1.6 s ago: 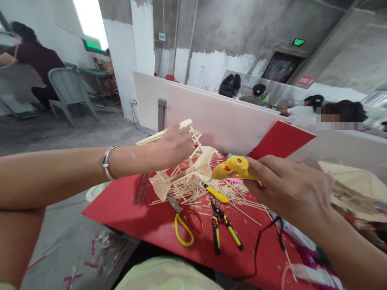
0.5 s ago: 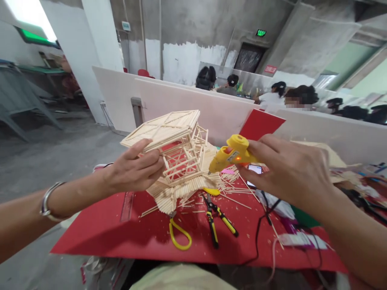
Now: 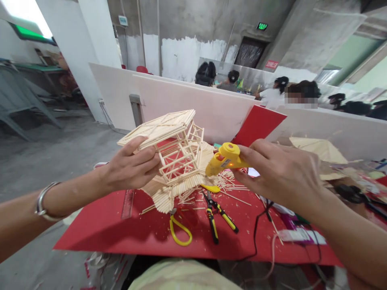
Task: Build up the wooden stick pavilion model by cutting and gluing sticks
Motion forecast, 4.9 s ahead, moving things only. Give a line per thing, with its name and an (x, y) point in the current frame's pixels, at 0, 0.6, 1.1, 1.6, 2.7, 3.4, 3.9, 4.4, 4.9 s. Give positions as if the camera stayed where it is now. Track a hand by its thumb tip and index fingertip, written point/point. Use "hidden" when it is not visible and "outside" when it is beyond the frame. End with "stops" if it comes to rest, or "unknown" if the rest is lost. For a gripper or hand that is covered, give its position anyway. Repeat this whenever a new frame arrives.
yellow hot glue gun: (226, 159) (225, 163) (230, 163) (232, 162) (222, 160) (219, 154) (234, 156) (231, 161) (232, 162)
right hand: (238, 165)/(237, 152) (238, 166)/(233, 155) (244, 167)/(238, 157) (244, 165)/(240, 156) (234, 161)/(230, 151) (234, 156)/(228, 146) (243, 163)/(243, 149) (238, 168)/(241, 154) (246, 166)/(239, 155)

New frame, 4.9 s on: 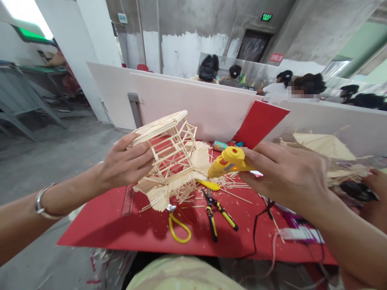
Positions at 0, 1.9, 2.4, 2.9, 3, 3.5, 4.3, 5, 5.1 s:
wooden stick pavilion model: (167, 157) hidden (167, 152) (186, 156) (186, 149) (192, 133) (198, 131) (178, 142) (170, 140)
yellow hot glue gun: (230, 160) (266, 155) (254, 127) (239, 95) (233, 95) (232, 89) (244, 98) (255, 108) (255, 123)
right hand: (244, 164)/(237, 153) (262, 168)/(276, 167) unknown

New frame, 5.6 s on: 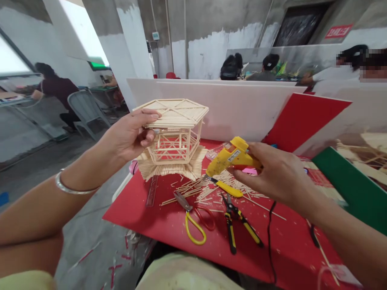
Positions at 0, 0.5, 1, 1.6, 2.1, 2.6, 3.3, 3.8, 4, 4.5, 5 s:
wooden stick pavilion model: (173, 140) (175, 142) (172, 146) (173, 148) stops
yellow hot glue gun: (230, 156) (220, 157) (205, 159) (198, 162) (198, 165) (204, 166) (213, 168) (214, 169) (215, 169) (214, 168) (216, 166)
left hand: (163, 120)/(156, 114) (166, 123)/(160, 118) (165, 124)/(160, 117) (167, 124)/(163, 117) stops
right hand: (233, 166)/(241, 155) (228, 164)/(234, 156) (217, 161)/(219, 155) (213, 160)/(214, 161) (214, 162)/(214, 163) (219, 166)/(219, 164) (226, 169)/(228, 167) (227, 170)/(227, 167) (228, 170)/(228, 168) (227, 169)/(228, 168) (230, 168)/(230, 164)

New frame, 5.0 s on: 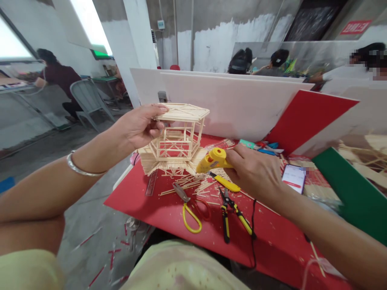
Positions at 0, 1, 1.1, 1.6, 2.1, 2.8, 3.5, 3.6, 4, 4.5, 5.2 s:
yellow hot glue gun: (215, 159) (222, 153) (221, 154) (220, 158) (217, 157) (223, 162) (225, 164) (225, 164) (225, 163) (237, 151) (263, 142)
left hand: (169, 114)/(165, 106) (170, 114)/(167, 105) (171, 114)/(167, 105) (171, 115)/(167, 107) (174, 116)/(170, 108) (173, 116)/(169, 109) (175, 117)/(171, 110) (175, 116)/(171, 111) (174, 116)/(170, 111) (174, 118)/(169, 111) (151, 138)/(149, 130)
right hand: (229, 160)/(229, 157) (231, 162)/(237, 155) (230, 163)/(235, 156) (229, 166)/(232, 159) (226, 165)/(228, 158) (231, 170)/(233, 164) (232, 172)/(234, 165) (232, 172)/(234, 166) (231, 172)/(234, 165) (233, 163)/(244, 154) (248, 155)/(260, 150)

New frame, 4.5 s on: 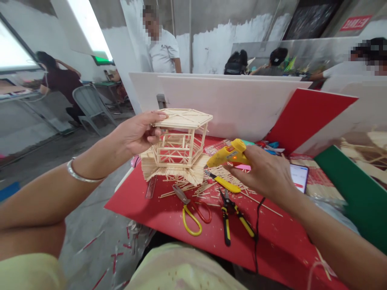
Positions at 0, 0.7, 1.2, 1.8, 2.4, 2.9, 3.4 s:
wooden stick pavilion model: (176, 147) (175, 140) (167, 142) (168, 143) (169, 141) (171, 147) (174, 154)
yellow hot glue gun: (230, 152) (258, 142) (236, 146) (218, 149) (240, 153) (273, 208) (258, 209)
left hand: (169, 121)/(164, 114) (147, 141)/(145, 133) (137, 143)/(139, 138) (137, 139)/(139, 133) (138, 137)/(139, 131) unknown
right hand: (230, 164)/(242, 154) (245, 156)/(258, 151) (229, 157)/(240, 151) (220, 156)/(222, 152) (231, 171)/(238, 165) (274, 223)/(275, 221) unknown

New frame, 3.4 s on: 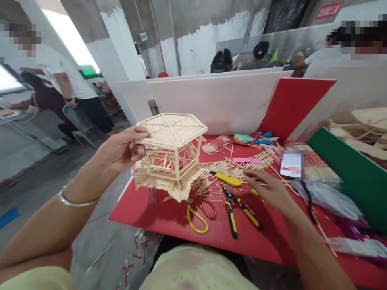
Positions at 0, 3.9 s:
wooden stick pavilion model: (170, 155) (181, 145)
left hand: (147, 137)/(146, 133) (171, 167)/(161, 160)

